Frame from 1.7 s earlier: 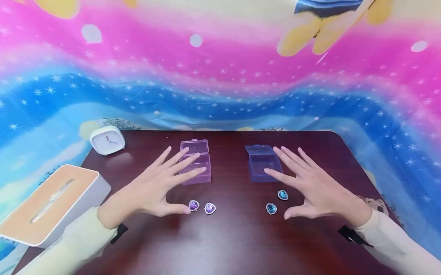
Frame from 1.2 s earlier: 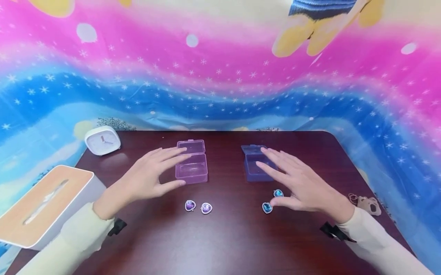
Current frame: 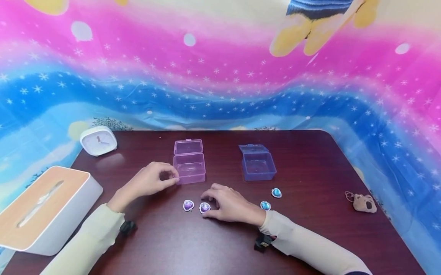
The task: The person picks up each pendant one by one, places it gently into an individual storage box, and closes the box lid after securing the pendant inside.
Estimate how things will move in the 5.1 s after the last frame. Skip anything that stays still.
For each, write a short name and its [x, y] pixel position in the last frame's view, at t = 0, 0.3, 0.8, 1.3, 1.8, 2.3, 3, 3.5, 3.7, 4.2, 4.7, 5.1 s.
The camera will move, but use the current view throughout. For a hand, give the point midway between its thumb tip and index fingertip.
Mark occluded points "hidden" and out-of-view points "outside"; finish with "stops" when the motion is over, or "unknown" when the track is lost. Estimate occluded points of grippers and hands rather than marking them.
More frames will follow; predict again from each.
purple heart pendant: [205, 207] [205, 207] [207, 206] [206, 191] [203, 171] [198, 163] [195, 164] [194, 166] [194, 166] [194, 172] stops
right hand: [199, 207] [198, 209] [201, 208] [200, 192] [197, 173] [192, 164] [189, 166] [188, 168] [188, 169] [188, 168] [184, 185] [182, 207]

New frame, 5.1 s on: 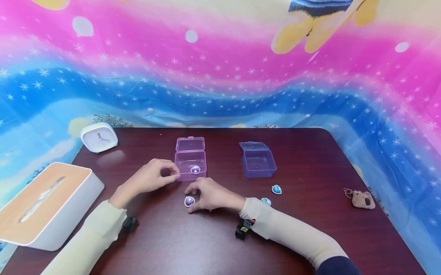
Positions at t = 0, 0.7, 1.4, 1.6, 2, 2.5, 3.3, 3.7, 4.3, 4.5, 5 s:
purple heart pendant: [189, 202] [190, 196] [191, 163] [190, 161] [188, 162] [185, 165] stops
left hand: [175, 177] [176, 177] [176, 177] [176, 177] [176, 177] [177, 176] [176, 176] [175, 176] [175, 176] [174, 176] [186, 162]
right hand: [183, 203] [183, 198] [185, 164] [184, 162] [182, 163] [179, 166] [177, 166] [176, 166] [188, 159] [197, 158] [238, 164]

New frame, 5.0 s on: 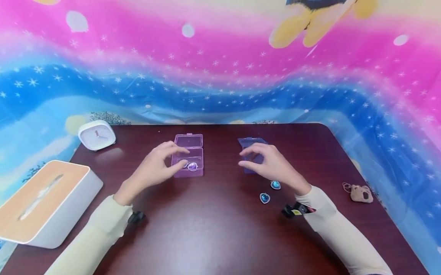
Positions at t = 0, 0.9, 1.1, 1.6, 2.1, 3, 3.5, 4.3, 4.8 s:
blue heart pendant: [276, 185] [276, 185] [276, 185] [276, 184] [276, 185] [278, 175] [271, 154] [267, 159] [266, 161]
left hand: [185, 158] [248, 168] stops
right hand: [236, 161] [272, 183] [270, 185] [270, 186] [272, 188] [272, 179] [265, 157] [261, 161] [262, 161]

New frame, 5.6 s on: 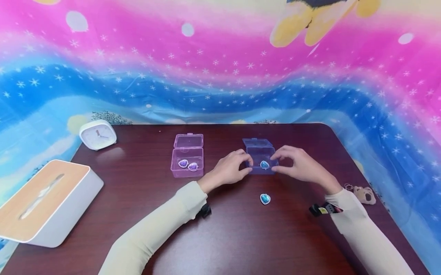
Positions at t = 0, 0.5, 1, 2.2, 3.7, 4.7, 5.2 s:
blue heart pendant: [265, 199] [265, 199] [266, 200] [265, 200] [259, 156] [255, 162] [256, 170]
right hand: [268, 167] [260, 196] [258, 201] [259, 202] [253, 159] [251, 161] [256, 161]

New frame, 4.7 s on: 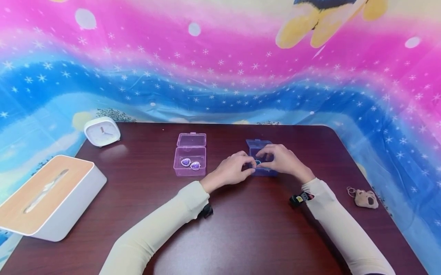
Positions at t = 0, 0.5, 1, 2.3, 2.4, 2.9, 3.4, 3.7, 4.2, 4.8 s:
left hand: [251, 170] [251, 170] [252, 168] [248, 146] [248, 146] [250, 145] [250, 144] [250, 145] [248, 146] [255, 160]
right hand: [254, 162] [258, 162] [267, 151] [270, 148] [270, 147] [277, 135] [277, 135] [276, 137] [275, 152] [273, 160]

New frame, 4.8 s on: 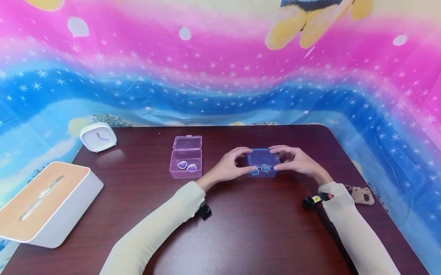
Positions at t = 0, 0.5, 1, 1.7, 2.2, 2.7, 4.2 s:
left hand: [250, 160] [250, 159] [248, 159] [175, 155] stops
right hand: [269, 160] [267, 161] [265, 161] [207, 146] [195, 144] stops

